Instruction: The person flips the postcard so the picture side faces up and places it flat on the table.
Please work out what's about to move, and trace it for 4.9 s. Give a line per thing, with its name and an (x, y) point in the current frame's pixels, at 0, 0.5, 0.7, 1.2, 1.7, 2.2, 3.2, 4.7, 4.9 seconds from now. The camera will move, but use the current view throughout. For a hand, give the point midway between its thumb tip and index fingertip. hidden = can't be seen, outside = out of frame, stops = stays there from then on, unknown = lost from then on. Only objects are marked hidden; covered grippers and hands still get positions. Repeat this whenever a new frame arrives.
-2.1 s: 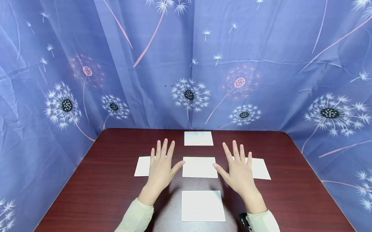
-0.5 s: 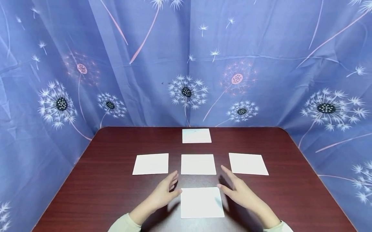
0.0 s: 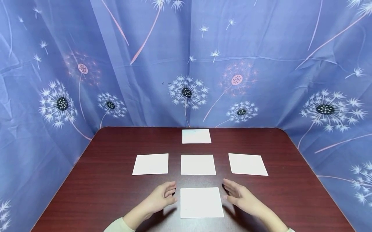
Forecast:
green and white postcard: (201, 202) (201, 202) (201, 202) (201, 204) (201, 204) (201, 201) (203, 198) (204, 184) (203, 186)
left hand: (178, 191) (181, 194) (181, 193) (182, 192) (181, 187) (182, 185) (187, 189) (185, 180) (185, 181)

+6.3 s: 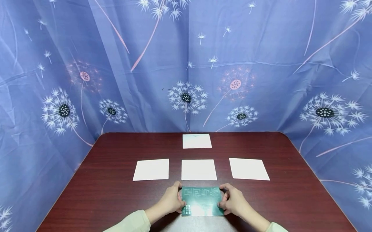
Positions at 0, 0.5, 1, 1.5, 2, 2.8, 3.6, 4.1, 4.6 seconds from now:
left hand: (187, 197) (187, 197) (187, 196) (185, 192) (175, 176) (150, 157) (137, 156) (137, 161) (139, 161)
right hand: (221, 197) (222, 198) (222, 197) (220, 191) (210, 172) (192, 154) (176, 152) (168, 159) (164, 164)

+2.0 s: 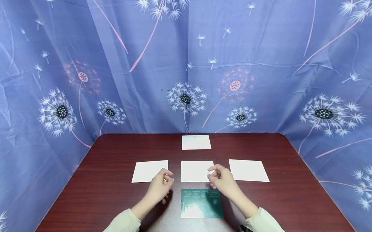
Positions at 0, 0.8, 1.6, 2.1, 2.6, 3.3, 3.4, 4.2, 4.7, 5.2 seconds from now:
blue postcard with two large characters: (150, 171) (150, 171) (150, 171) (150, 171) (151, 171) (150, 170) (151, 170) (149, 170) (148, 166) (147, 162)
left hand: (174, 178) (149, 158) (136, 158) (136, 162) (138, 162) (136, 166) (136, 166) (134, 166) (134, 164) (132, 161)
right hand: (210, 174) (191, 155) (175, 153) (168, 161) (164, 165) (165, 166) (166, 166) (167, 166) (167, 165) (166, 161)

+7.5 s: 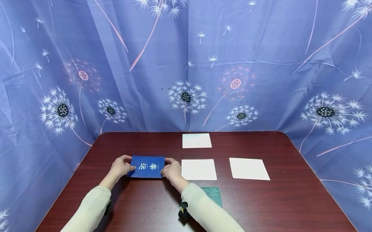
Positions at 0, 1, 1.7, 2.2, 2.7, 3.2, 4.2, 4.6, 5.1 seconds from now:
blue postcard with lines of small text: (199, 169) (199, 169) (199, 169) (199, 169) (199, 169) (198, 170) (199, 167) (198, 166) (198, 162)
left hand: (135, 164) (136, 167) (152, 158) (170, 156) (180, 161) (183, 166) (183, 165) (183, 165) (183, 162)
right hand: (166, 167) (166, 167) (174, 161) (191, 157) (211, 157) (218, 164) (217, 165) (218, 164) (217, 159)

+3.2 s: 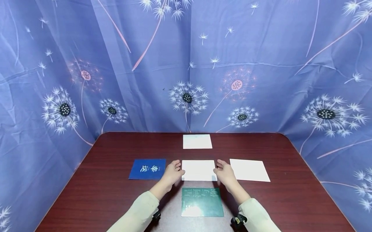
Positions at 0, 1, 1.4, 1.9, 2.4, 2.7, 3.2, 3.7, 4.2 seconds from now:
blue postcard with lines of small text: (199, 170) (199, 168) (199, 167) (199, 162) (199, 159) (199, 161) (199, 164) (200, 165) (199, 167)
left hand: (184, 166) (184, 166) (184, 166) (184, 163) (182, 159) (182, 158) (182, 161) (185, 162) (186, 164)
right hand: (218, 165) (217, 166) (219, 165) (218, 159) (220, 157) (220, 156) (218, 160) (218, 161) (217, 166)

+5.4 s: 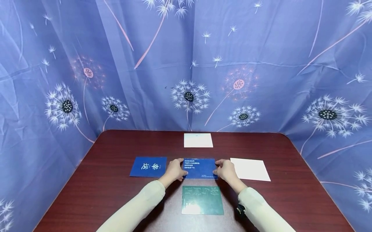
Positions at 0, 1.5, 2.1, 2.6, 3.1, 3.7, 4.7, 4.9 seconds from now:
red and white postcard: (250, 169) (250, 169) (249, 169) (248, 168) (248, 168) (247, 165) (249, 160) (249, 160)
left hand: (187, 165) (229, 160) (234, 167) (233, 167) (232, 166) (231, 164) (230, 157) (231, 158)
right hand: (217, 167) (267, 164) (267, 167) (266, 167) (267, 166) (265, 166) (270, 158) (270, 157)

